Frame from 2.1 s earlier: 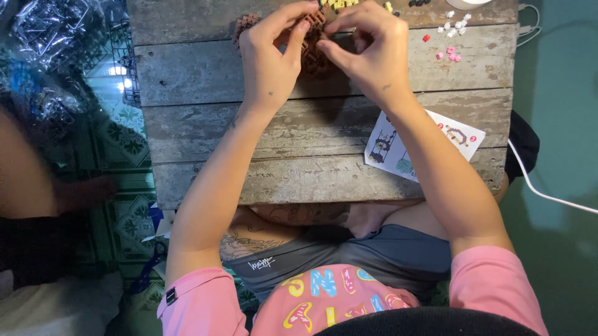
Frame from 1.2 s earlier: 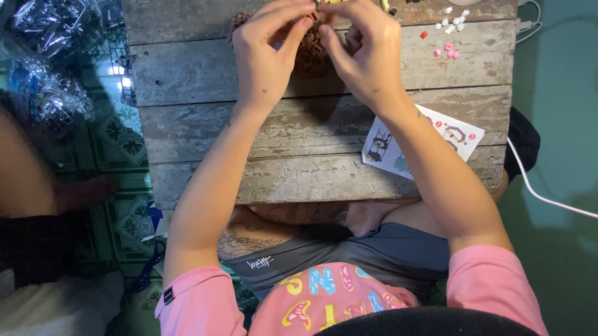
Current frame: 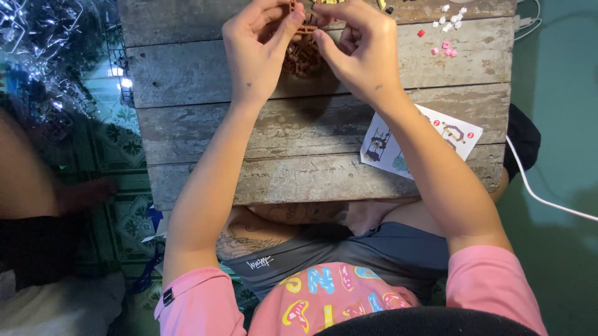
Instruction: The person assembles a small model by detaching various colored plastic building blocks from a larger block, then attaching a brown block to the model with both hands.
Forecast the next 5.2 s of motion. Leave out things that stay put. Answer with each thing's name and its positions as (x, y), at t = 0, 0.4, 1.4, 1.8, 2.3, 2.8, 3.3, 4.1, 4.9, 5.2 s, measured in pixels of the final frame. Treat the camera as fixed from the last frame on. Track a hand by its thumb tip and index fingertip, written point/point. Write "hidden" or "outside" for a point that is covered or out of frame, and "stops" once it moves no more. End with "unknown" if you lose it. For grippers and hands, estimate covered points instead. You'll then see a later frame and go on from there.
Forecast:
brown building block model: (299, 19) (299, 18) (296, 15) (308, 20) (313, 21) (316, 25) (312, 31) hidden (338, 23) (314, 39)
flat brown block section with yellow tips: (237, 26) (237, 26) (237, 26) (237, 26) (237, 26) (237, 26) (237, 26) (237, 26) (265, 25) (296, 40)
left hand: (303, 17)/outside (306, 31)/(297, 5) (296, 22)/(287, 9) (305, 26)/(301, 11) (310, 30)/(306, 18) (310, 33)/(308, 20) (312, 37)/(311, 24) (238, 10)/(242, 4) (266, 27)/(261, 2) (299, 50)/(303, 23)
right hand: (318, 36)/(315, 14) (319, 42)/(317, 38) (312, 44)/(309, 38) (314, 31)/(315, 24) (317, 28)/(317, 14) (321, 32)/(316, 24) (323, 40)/(317, 37) (334, 22)/(327, 11) (330, 25)/(326, 12) (308, 48)/(309, 25)

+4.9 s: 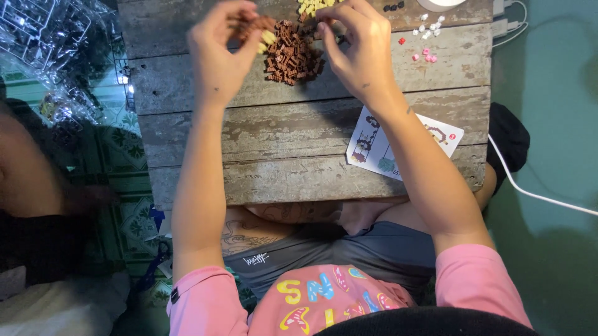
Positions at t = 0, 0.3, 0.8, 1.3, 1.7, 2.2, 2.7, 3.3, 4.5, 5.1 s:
brown building block model: (329, 25) (306, 41) (302, 41) (300, 46) (298, 44) (303, 35) (299, 26) (294, 34) (298, 43) (280, 29)
flat brown block section with yellow tips: (254, 29) (283, 42) (282, 43) (280, 50) (279, 51) (284, 45) (227, 36) (223, 42) stops
left hand: (260, 30)/(254, 5) (292, 52)/(294, 25) (286, 50)/(291, 33) (289, 51)/(290, 40) (294, 55)/(291, 38) (282, 58)/(292, 29) (233, 32)/(239, 28) (288, 46)/(287, 24) (300, 52)/(296, 32) (288, 34)/(283, 13)
right hand: (322, 27)/(317, 14) (301, 50)/(300, 28) (303, 51)/(297, 34) (301, 52)/(301, 42) (301, 52)/(300, 39) (307, 45)/(310, 34) (313, 35)/(311, 19) (299, 63)/(313, 28) (313, 49)/(322, 43) (340, 2)/outside

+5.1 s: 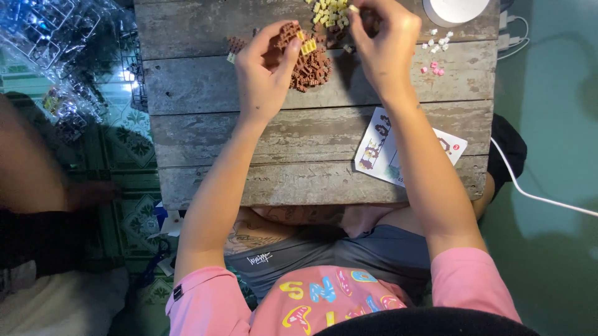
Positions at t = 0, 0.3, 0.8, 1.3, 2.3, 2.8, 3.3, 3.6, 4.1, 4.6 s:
brown building block model: (291, 36) (292, 36) (288, 33) (295, 43) (298, 46) (305, 42) (290, 25) (294, 29) (291, 29) (295, 38)
small yellow block: (353, 8) (341, 21) (321, 42) (313, 48) (310, 44) (319, 36) (323, 32) (317, 41) (322, 39) (320, 52)
left hand: (298, 42)/(295, 21) (308, 53)/(298, 22) (300, 48)/(293, 23) (302, 50)/(300, 30) (302, 48)/(302, 28) (310, 63)/(310, 14) (291, 53)/(301, 26) (307, 50)/(309, 38) (305, 44)/(304, 35) (306, 53)/(309, 46)
right hand: (351, 12)/(352, 3) (323, 38)/(326, 17) (319, 48)/(322, 41) (314, 59)/(314, 52) (310, 54)/(313, 52) (318, 46)/(319, 39) (320, 42)/(322, 26) (319, 44)/(320, 38) (315, 47)/(319, 38) (316, 58)/(317, 47)

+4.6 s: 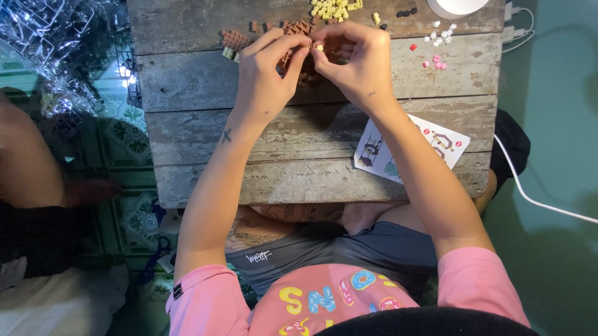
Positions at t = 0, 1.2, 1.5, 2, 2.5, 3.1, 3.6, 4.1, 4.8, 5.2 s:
brown building block model: (294, 34) hidden hidden (305, 0) (290, 11) (290, 14) (292, 16) (287, 19) (288, 16) (305, 32)
small brown block: hidden hidden hidden hidden hidden hidden hidden hidden (363, 45) (328, 34)
left hand: (305, 49)/(308, 41) (324, 5)/outside (319, 18)/(314, 17) (309, 15)/(309, 13) (292, 30)/(300, 18) (296, 33)/(299, 14) (298, 39)/(300, 8) (297, 35)/(296, 5) (296, 36)/outside (309, 45)/(305, 12)
right hand: (316, 54)/(317, 42) (352, 15)/(349, 9) (345, 29)/(342, 24) (350, 27)/(339, 23) (347, 48)/(343, 36) outside (371, 10)/(370, 1) unknown

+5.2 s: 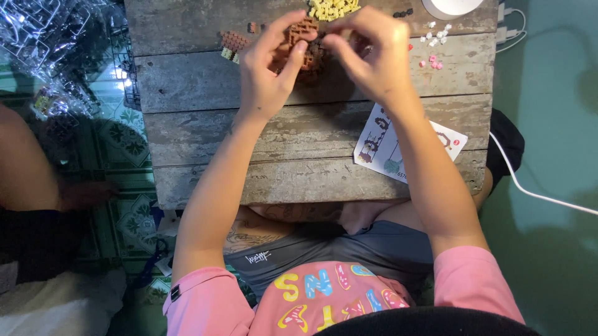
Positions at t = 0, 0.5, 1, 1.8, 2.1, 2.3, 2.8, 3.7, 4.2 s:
left hand: (305, 47)/(301, 13) (304, 44)/(305, 26) (300, 41)/(300, 24) (305, 38)/(303, 18) (293, 30)/(296, 13) (298, 34)/(301, 13) (302, 42)/(304, 28) (304, 43)/(304, 27) (294, 32)/(293, 13)
right hand: (328, 35)/(331, 27) (318, 43)/(315, 41) (313, 62)/(310, 59) (314, 42)/(314, 34) (309, 63)/(309, 47) (308, 52)/(314, 26) (312, 47)/(311, 43) (317, 36)/(315, 27) (310, 43)/(307, 32)

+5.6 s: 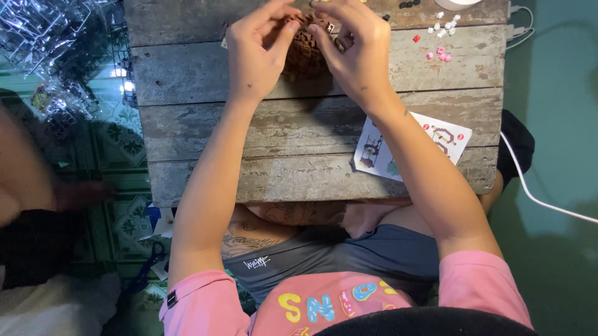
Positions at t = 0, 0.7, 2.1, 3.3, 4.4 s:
brown building block model: (301, 19) (309, 20) (298, 16) (303, 31) (306, 24)
flat brown block section with yellow tips: (225, 40) (225, 40) hidden hidden (285, 39)
left hand: (297, 27)/outside (304, 27)/(309, 8) (298, 22)/(293, 4) (300, 29)/(301, 18) (273, 27)/(297, 8)
right hand: (314, 29)/(313, 6) (315, 30)/(315, 12) (309, 39)/(306, 32) (314, 37)/(306, 26) (311, 34)/(308, 7)

